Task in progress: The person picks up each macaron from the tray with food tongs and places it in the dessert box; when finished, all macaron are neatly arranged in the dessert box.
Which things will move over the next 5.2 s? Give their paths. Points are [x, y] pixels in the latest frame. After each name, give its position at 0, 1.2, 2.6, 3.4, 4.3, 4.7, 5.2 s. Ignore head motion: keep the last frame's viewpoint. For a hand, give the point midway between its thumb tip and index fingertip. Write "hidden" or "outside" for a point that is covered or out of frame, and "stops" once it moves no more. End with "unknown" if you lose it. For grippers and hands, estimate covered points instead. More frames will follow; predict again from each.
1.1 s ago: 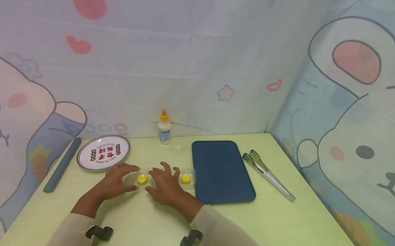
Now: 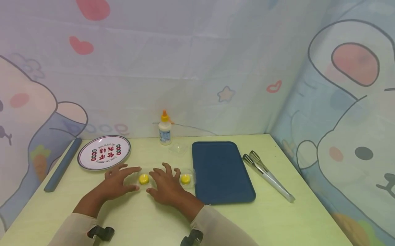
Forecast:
clear plastic dome lid: [178, 148] [178, 148] [178, 148] [178, 149] [175, 154] [166, 157] [146, 162]
left hand: [142, 176] [138, 172] [137, 173] [139, 170] [139, 170] [139, 167] [136, 163]
right hand: [150, 178] [153, 173] [176, 156] [182, 150] [180, 153] [173, 155] [157, 165]

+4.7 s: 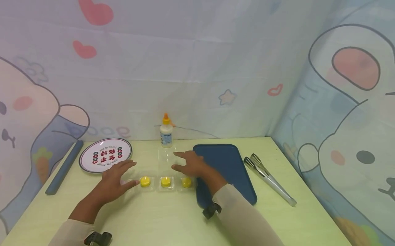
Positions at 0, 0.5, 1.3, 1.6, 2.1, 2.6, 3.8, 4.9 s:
clear plastic dome lid: [167, 160] [148, 164] [141, 167] [137, 169] [136, 171] [133, 174] [122, 180] [120, 182]
left hand: [140, 169] [138, 165] [134, 167] [132, 168] [131, 167] [128, 171] [123, 174] [122, 180]
right hand: [174, 157] [158, 167] [150, 170] [146, 172] [144, 168] [141, 175] [131, 175] [130, 179]

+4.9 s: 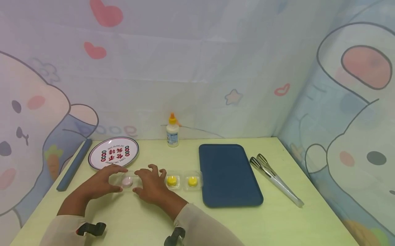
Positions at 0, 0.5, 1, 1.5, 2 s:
right hand: [137, 177] [137, 177] [137, 177] [137, 178] [147, 177]

